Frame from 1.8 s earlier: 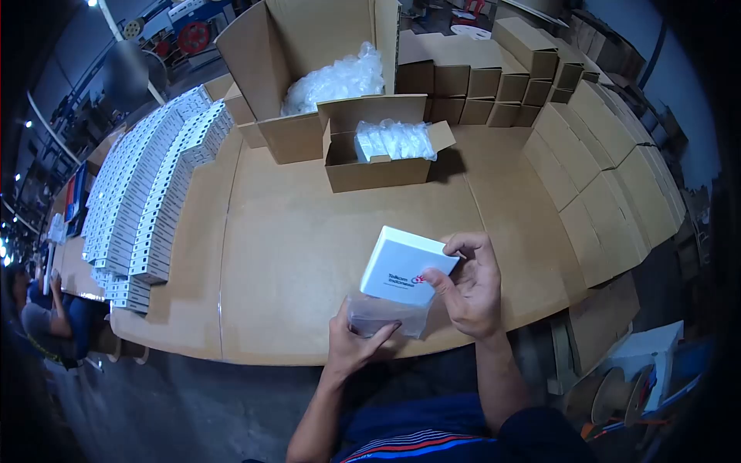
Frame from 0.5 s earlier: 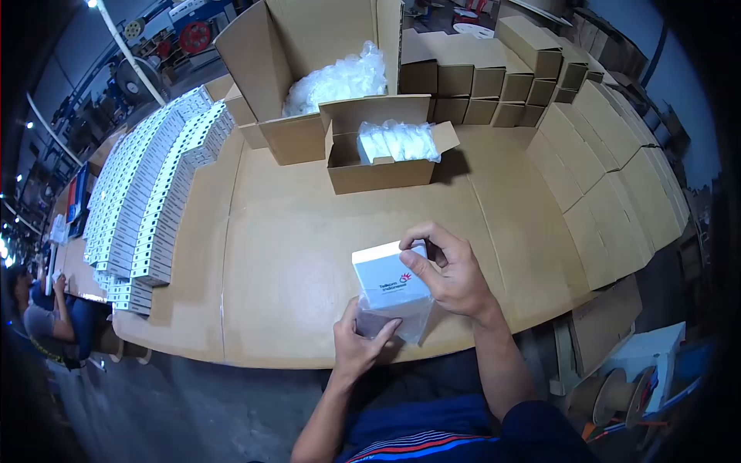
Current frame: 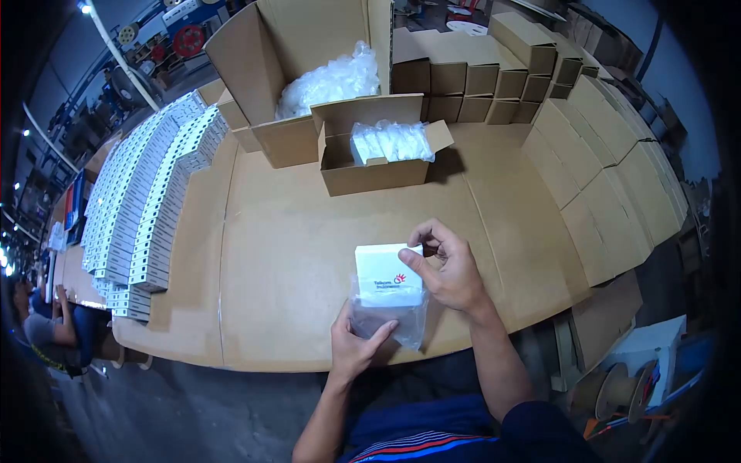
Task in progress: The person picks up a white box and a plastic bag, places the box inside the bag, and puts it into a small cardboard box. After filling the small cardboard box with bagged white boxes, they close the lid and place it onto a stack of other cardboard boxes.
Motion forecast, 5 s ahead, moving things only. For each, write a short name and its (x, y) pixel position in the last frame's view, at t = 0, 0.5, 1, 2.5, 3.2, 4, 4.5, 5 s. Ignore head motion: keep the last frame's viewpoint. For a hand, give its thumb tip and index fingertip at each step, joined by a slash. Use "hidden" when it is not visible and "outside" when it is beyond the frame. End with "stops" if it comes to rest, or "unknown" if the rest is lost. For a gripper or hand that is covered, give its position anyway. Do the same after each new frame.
white box with logo: (389, 275) (375, 284) (391, 305) (391, 307) (402, 301) (358, 203) (343, 133) (345, 147)
clear plastic bag: (389, 315) (381, 308) (391, 304) (386, 305) (395, 303) (353, 199) (340, 129) (344, 142)
left hand: (393, 319)/(377, 294) (345, 299)/(357, 283) (354, 303)/(360, 272) (349, 295)/(353, 305) (383, 312)/(372, 290) (336, 241)/(310, 208) (338, 208)/(323, 164) (331, 211)/(322, 165)
right hand: (400, 255)/(409, 248) (412, 292)/(408, 281) (426, 286)/(417, 281) (407, 314)/(403, 292) (413, 308)/(414, 283) (390, 216)/(393, 201) (350, 149)/(352, 133) (351, 158)/(356, 156)

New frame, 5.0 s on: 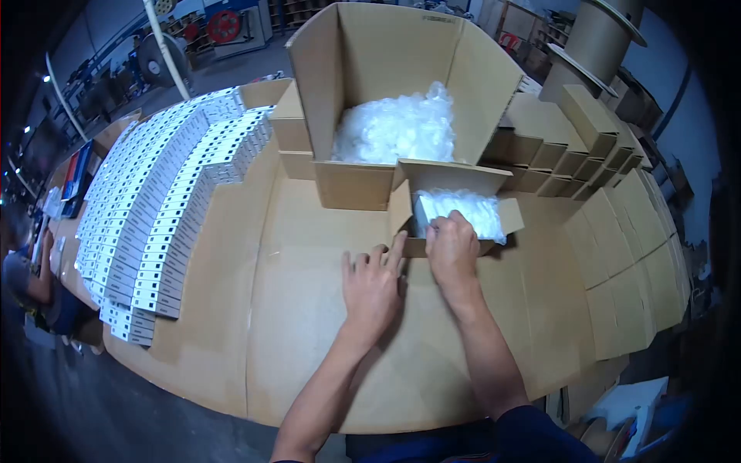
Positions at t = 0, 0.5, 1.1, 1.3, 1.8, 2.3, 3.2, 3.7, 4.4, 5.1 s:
white box with logo: hidden hidden hidden hidden (217, 100) (207, 129) (463, 71) (439, 91) (448, 101) (506, 296)
clear plastic bag: hidden hidden hidden hidden hidden hidden hidden (405, 103) (420, 110) (467, 344)
left hand: (397, 280)/(400, 232) (294, 253)/(275, 212) (224, 118)/(218, 98) (218, 116)/(218, 94) (219, 108)/(221, 98) (205, 152)/(200, 137) (419, 132)/(428, 119) (396, 84)/(389, 87) (413, 75)/(411, 82) (423, 330)/(441, 323)
right hand: (430, 228)/(435, 226) (329, 220)/(324, 183) (274, 154)/(277, 117) (274, 151)/(275, 118) (273, 152)/(275, 119) (253, 155)/(263, 100) (454, 86)/(448, 74) (425, 99)/(429, 101) (447, 83)/(435, 113) (508, 301)/(496, 317)

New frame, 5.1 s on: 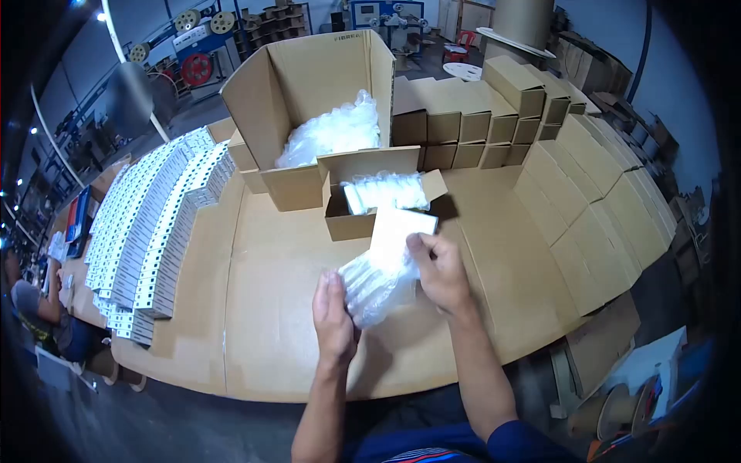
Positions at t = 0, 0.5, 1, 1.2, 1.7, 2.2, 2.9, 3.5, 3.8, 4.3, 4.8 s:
white box with logo: (403, 240) (413, 320) (434, 308) (404, 333) (413, 326) (415, 340) (455, 293) (410, 324) (397, 328) (379, 328) (380, 334)
clear plastic bag: (374, 287) (396, 340) (379, 349) (378, 342) (386, 345) (383, 350) (388, 346) (394, 358) (396, 349) (384, 350) (384, 351)
left hand: (328, 274)/(348, 271) (324, 344)/(322, 336) (353, 340)/(350, 339) (349, 339)/(344, 334) (383, 341)/(374, 334) (356, 321)/(348, 317) (393, 357)/(372, 336) (401, 365)/(384, 341) (403, 364)/(385, 333) (360, 338)/(370, 328) (346, 343)/(363, 330)
right hand: (400, 242)/(404, 263) (407, 351)/(417, 334) (422, 336)/(424, 329) (392, 356)/(399, 349) (398, 353)/(407, 344) (404, 361)/(413, 357) (466, 301)/(475, 273) (425, 317)/(436, 297) (407, 313)/(414, 303) (415, 319)/(414, 297) (407, 330)/(406, 320)

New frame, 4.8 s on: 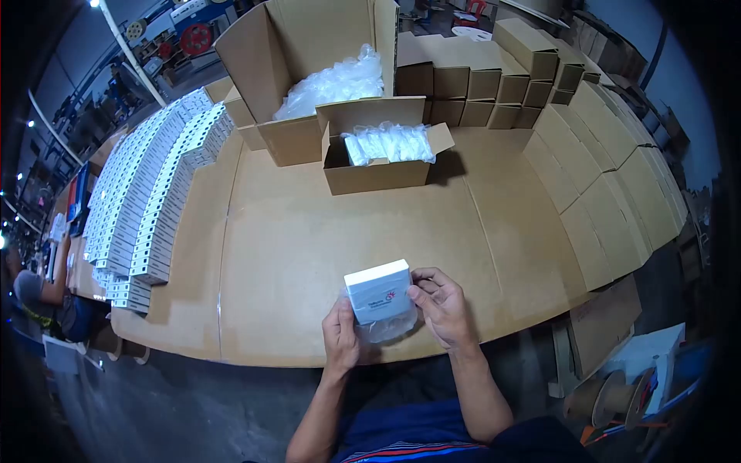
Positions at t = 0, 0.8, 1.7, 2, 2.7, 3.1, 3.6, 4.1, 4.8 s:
white box with logo: (380, 293) (381, 307) (382, 310) (384, 308) (384, 298) (392, 301) (390, 293) (362, 235) (337, 134)
clear plastic bag: (383, 313) (381, 311) (380, 306) (377, 303) (384, 294) (381, 301) (383, 295) (356, 233) (334, 130)
left hand: (343, 303)/(361, 288) (339, 304)/(345, 265) (332, 298)/(346, 269) (332, 294)/(343, 261) (349, 289)/(365, 290) (335, 290)/(348, 292) (375, 308)/(370, 286) (340, 242)/(329, 208) (335, 192)/(316, 161)
right hand: (408, 289)/(408, 278) (417, 308)/(417, 305) (415, 304)/(417, 286) (391, 313)/(397, 284) (416, 294)/(420, 285) (406, 309)/(407, 290) (406, 299)/(403, 275) (392, 237)/(389, 222) (343, 151)/(346, 137)

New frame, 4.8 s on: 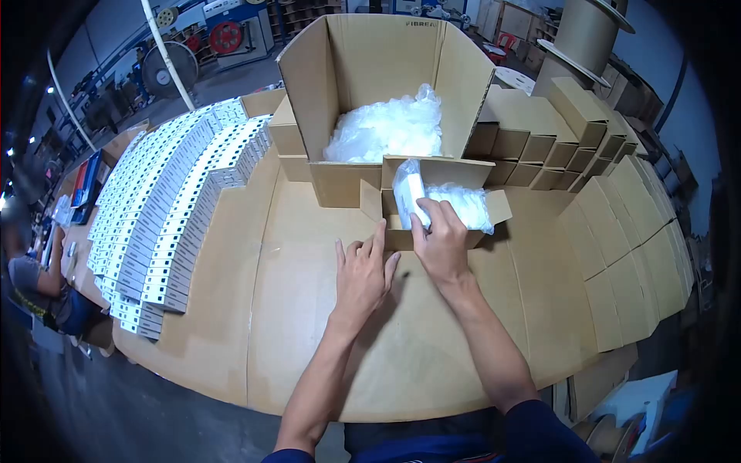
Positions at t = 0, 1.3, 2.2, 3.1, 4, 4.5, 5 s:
white box with logo: hidden hidden (227, 111) (272, 186) (413, 113) (419, 108) (430, 100)
clear plastic bag: hidden hidden hidden hidden (374, 118) (384, 123) (391, 123)
left hand: (396, 257)/(381, 221) (244, 182)/(240, 169) (228, 115)/(231, 102) (288, 222)/(274, 216) (371, 113)/(370, 112) (360, 107)/(348, 100) (382, 114)/(364, 116)
right hand: (415, 217)/(420, 203) (274, 162)/(270, 132) (279, 150)/(280, 125) (277, 183)/(268, 164) (387, 122)/(398, 114) (405, 110)/(409, 112) (411, 106)/(420, 112)

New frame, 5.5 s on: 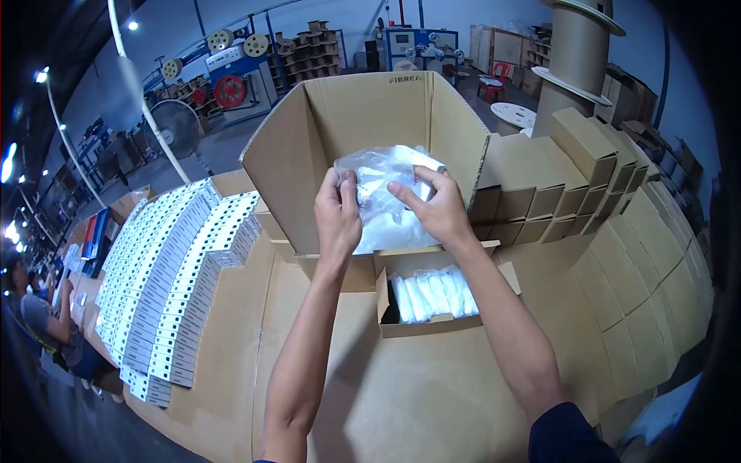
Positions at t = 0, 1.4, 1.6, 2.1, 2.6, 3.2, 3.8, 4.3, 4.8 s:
white box with logo: (416, 169) outside outside outside (491, 456) outside (429, 451) outside outside
clear plastic bag: (376, 191) outside outside outside outside outside outside outside outside
left hand: (350, 171)/(357, 181) outside (440, 459)/(439, 461) outside/(433, 454) outside outside/(431, 457) (397, 462)/(413, 446) outside/(413, 444) outside/(433, 446)
right hand: (394, 183)/(404, 177) outside outside outside outside/(531, 442) (483, 462)/(493, 447) (467, 456)/(462, 446) (474, 460)/(467, 457) outside/(462, 457)

